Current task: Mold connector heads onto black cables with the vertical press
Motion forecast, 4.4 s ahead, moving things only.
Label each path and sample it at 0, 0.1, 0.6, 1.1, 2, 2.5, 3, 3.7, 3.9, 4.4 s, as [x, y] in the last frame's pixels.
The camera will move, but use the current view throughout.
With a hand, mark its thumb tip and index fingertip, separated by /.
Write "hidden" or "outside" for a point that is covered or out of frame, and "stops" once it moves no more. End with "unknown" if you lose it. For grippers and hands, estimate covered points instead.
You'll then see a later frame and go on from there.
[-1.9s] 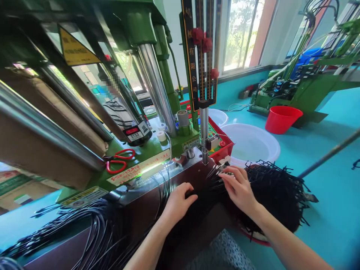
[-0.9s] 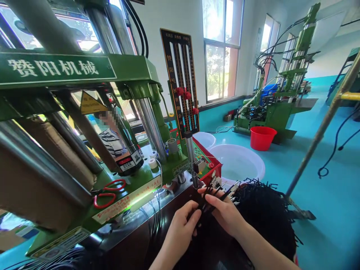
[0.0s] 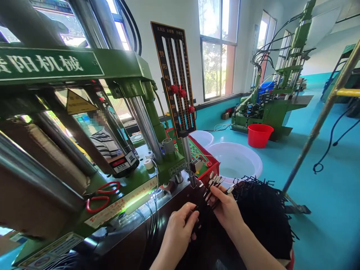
small bunch of black cables with bare metal plugs: [205, 204] [206, 204] [207, 205] [199, 197] [205, 226] outside [189, 262] [149, 255] [147, 258] hidden
long metal connector jig bar: hidden hidden hidden hidden hidden hidden hidden hidden [158, 200] [191, 219]
left hand: [198, 210]/[200, 213] [199, 211]/[201, 215] [200, 210]/[201, 215] [194, 205]/[195, 206] outside outside [190, 251]/[197, 261] [149, 240]/[159, 244] [149, 241]/[158, 245] unknown
right hand: [211, 187]/[213, 191] [210, 187]/[211, 190] [216, 191]/[205, 189] [211, 187]/[201, 192] [212, 183]/[201, 194] outside [163, 238]/[155, 230] [159, 200]/[156, 201] [163, 205]/[159, 201] [201, 224]/[194, 214]

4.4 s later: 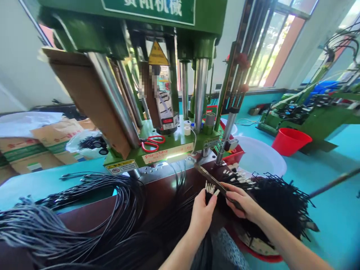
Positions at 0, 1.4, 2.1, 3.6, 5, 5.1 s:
small bunch of black cables with bare metal plugs: hidden [218, 197] [211, 198] [213, 200] [209, 206] [211, 207]
long metal connector jig bar: [217, 186] [222, 178] [221, 183] [218, 186] [212, 189] [214, 186]
right hand: [227, 192]/[219, 184] [232, 190]/[226, 182] [231, 193]/[224, 184] [229, 196]/[222, 187] [225, 199]/[217, 190] [227, 197]/[219, 189]

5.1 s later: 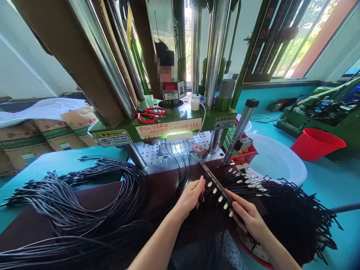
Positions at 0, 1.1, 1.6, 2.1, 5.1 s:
small bunch of black cables with bare metal plugs: [213, 208] [207, 197] [203, 193] stops
long metal connector jig bar: [218, 187] [215, 179] [209, 179] stops
small bunch of black cables with molded heads: [183, 178] [183, 177] [182, 169] [182, 166] [12, 156]
left hand: [207, 178]/[204, 194] [186, 165]/[184, 165] [185, 157]/[184, 158] [187, 157]/[185, 158] outside/[20, 151]
right hand: [232, 202]/[224, 191] [225, 186]/[223, 185] [181, 139]/[180, 137] [171, 142]/[173, 144] [202, 156]/[203, 155]

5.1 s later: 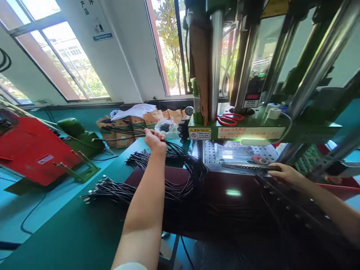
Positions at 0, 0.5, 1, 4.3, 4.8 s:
thick bundle of molded black cables: [186, 184] [186, 184] [173, 183] hidden hidden
left hand: [147, 130]/[155, 133] [176, 148]/[175, 156] [156, 156]/[139, 155] unknown

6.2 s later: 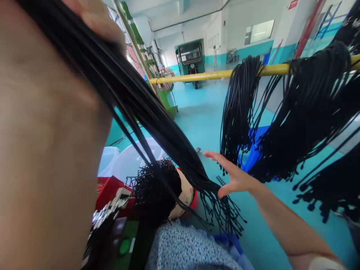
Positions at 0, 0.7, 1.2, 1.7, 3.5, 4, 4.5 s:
thick bundle of molded black cables: hidden [125, 24] [194, 111] [216, 113] [201, 120] [203, 116] [201, 119]
folded bundle of black cables: [301, 116] [301, 116] [301, 116] [301, 116] outside outside hidden

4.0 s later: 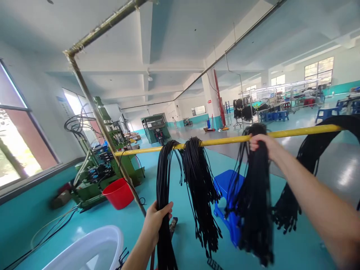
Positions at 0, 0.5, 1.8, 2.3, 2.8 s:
folded bundle of black cables: [200, 187] [200, 187] [274, 193] [265, 189] [265, 189]
folded bundle of black cables: [256, 191] [299, 164] [299, 164] [296, 183] [312, 181]
right hand: [251, 137]/[251, 137] [233, 161]/[234, 149] [251, 146]/[253, 146] [279, 137]/[295, 123] [314, 133]/[324, 120]

